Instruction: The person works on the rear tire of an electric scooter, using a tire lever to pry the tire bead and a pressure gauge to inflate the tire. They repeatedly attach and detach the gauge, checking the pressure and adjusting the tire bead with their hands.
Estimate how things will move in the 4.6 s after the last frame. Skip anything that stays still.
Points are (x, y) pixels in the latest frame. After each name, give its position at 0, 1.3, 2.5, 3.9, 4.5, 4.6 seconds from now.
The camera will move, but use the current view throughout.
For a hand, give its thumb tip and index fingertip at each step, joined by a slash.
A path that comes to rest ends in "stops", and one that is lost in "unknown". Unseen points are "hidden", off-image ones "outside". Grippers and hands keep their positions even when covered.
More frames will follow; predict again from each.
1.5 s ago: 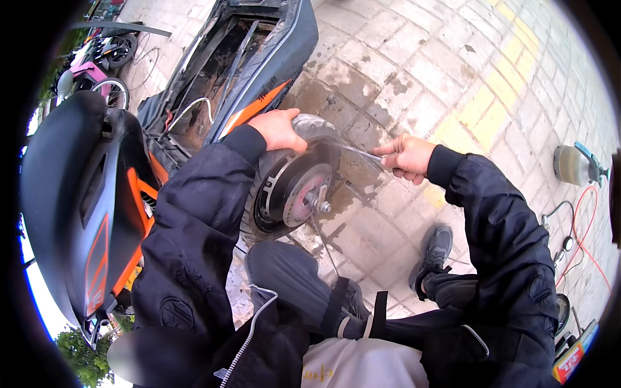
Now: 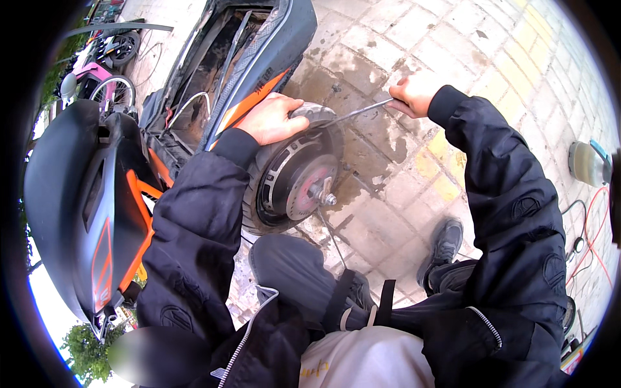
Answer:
scooter rear wheel with black tire: (294, 170) (283, 169) (271, 181) (273, 191) stops
left hand: (304, 123)/(300, 105) (261, 222)/(226, 209) (267, 213)/(237, 184) (270, 208)/(244, 180) stops
right hand: (390, 106)/(402, 98) (396, 98)/(406, 89) (282, 170)/(250, 137) (277, 186)/(242, 157) stops

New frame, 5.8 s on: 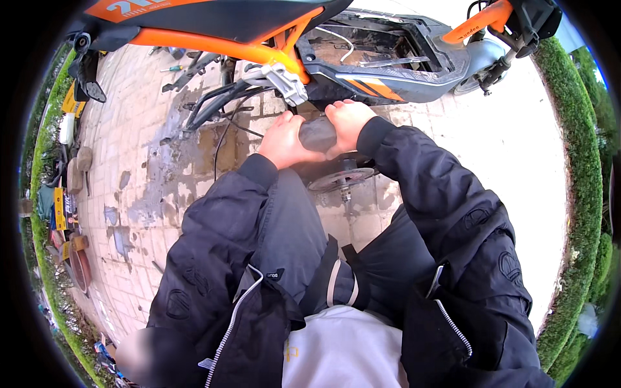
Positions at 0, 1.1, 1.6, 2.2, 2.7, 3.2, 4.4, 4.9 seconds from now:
scooter rear wheel with black tire: (328, 153) (334, 142) (351, 155) (351, 161) (349, 157) (347, 160) (320, 162) (307, 158)
metal tire lever: hidden (403, 159) (420, 172) (411, 166) (413, 171) (416, 157) (327, 164) (337, 169)
metal tire lever: hidden (302, 198) (302, 198) (281, 225) (285, 199) (304, 200) (359, 215) (358, 215)
left hand: (319, 158)/(303, 126) (300, 145)/(284, 113) (385, 156)/(375, 131) (384, 153)/(373, 135) (382, 152)/(376, 135) (378, 145)/(371, 128) (323, 144)/(317, 115) (317, 144)/(311, 116)
right hand: (332, 154)/(335, 120) (402, 161)/(412, 164) (398, 161)/(407, 160) (289, 200)/(288, 206) (288, 194)/(282, 201) (302, 198)/(301, 208) (328, 198)/(337, 203) (331, 199)/(338, 198)

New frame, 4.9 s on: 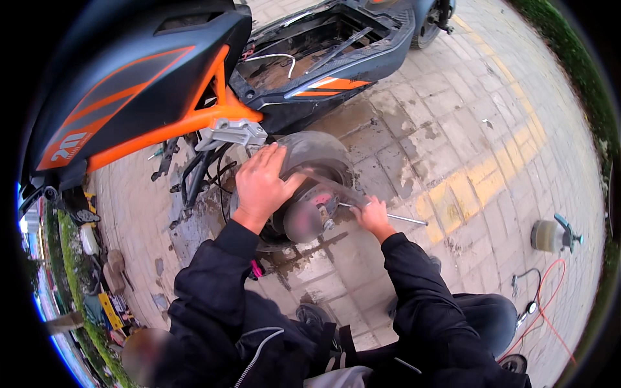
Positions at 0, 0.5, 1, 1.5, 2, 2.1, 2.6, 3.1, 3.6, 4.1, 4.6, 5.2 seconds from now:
metal tire lever: (335, 186) (363, 172) (329, 172) (333, 166) (348, 151) (350, 152) (356, 162) (340, 191) (307, 208) (303, 192) (326, 200) (346, 188)
metal tire lever: (386, 214) (380, 209) (352, 211) stops
left hand: (305, 171)/(285, 148) (312, 169)/(294, 148) (312, 170)/(293, 150) (279, 198)/(269, 165) (276, 195)/(271, 164) (272, 195)/(268, 165) stops
right hand: (354, 210)/(361, 206) (361, 209)/(367, 206) (347, 174)/(346, 186) (365, 171)/(364, 168) (382, 150)/(385, 148) (392, 151)/(394, 150) (382, 168)/(393, 166) (360, 217)/(366, 220) (307, 236)/(298, 245) (289, 215)/(277, 221) (319, 231)/(327, 214) (366, 219)/(363, 206)

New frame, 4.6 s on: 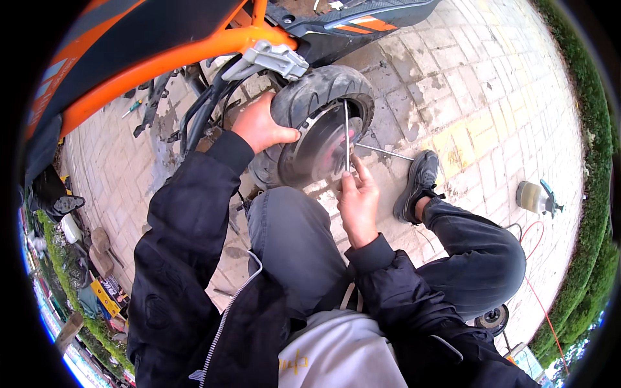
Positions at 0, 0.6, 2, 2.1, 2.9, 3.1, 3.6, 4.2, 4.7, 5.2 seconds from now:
metal tire lever: (347, 141) (369, 125) (353, 151) (352, 143) (352, 136) (365, 132) (389, 120) (392, 86) (391, 77) (383, 69)
right hand: (342, 173)/(347, 155) (394, 161)/(387, 148) (347, 173)/(337, 184) (348, 155)/(339, 164) (354, 154)/(350, 148) (375, 157)/(377, 145) (411, 137)/(403, 129) (422, 81)/(419, 79) (414, 68)/(412, 66) (401, 54)/(398, 52)

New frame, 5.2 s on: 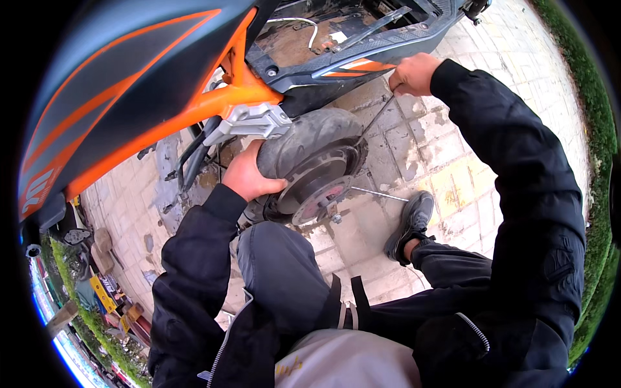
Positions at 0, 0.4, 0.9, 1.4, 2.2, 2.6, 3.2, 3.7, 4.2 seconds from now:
scooter rear wheel with black tire: (312, 167) (312, 162) (301, 167) (327, 177) (345, 144) (335, 148) stops
metal tire lever: (376, 116) (393, 137) (434, 196) hidden hidden (443, 213) stops
metal tire lever: (379, 194) (379, 194) (379, 194) (373, 195) (417, 213) (437, 222) stops
left hand: (282, 182)/(268, 142) (278, 179)/(267, 139) (281, 184)/(265, 145) (319, 209)/(295, 162) (371, 143)/(376, 118) (314, 367)/(297, 353) (549, 348)/(568, 326) (507, 271)/(501, 264) (491, 265)/(490, 260)
right hand: (400, 95)/(398, 93) (414, 137)/(413, 134) (437, 209)/(444, 201) (384, 197)/(384, 195) (425, 238)/(430, 214) (440, 297)/(447, 267) (486, 369)/(489, 363) (498, 315)/(493, 319) (481, 304)/(484, 305)

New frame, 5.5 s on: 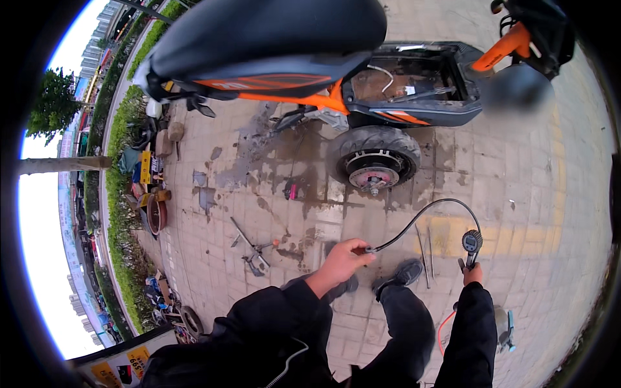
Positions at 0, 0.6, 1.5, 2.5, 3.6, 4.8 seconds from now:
tire inflator pressure gauge with hose: (472, 242) (430, 207) (427, 227) (428, 218) (429, 215) (445, 235)
left hand: (374, 257)/(372, 250) (405, 192)/(404, 192) (405, 164)/(394, 172) (397, 165)/(402, 152) (395, 166)/(400, 154) (364, 233)/(370, 220)
right hand: (464, 268)/(470, 265) (457, 208)/(469, 205) (401, 184)/(419, 171) (423, 163)/(417, 161) (424, 162)/(405, 163) (442, 255)/(455, 245)

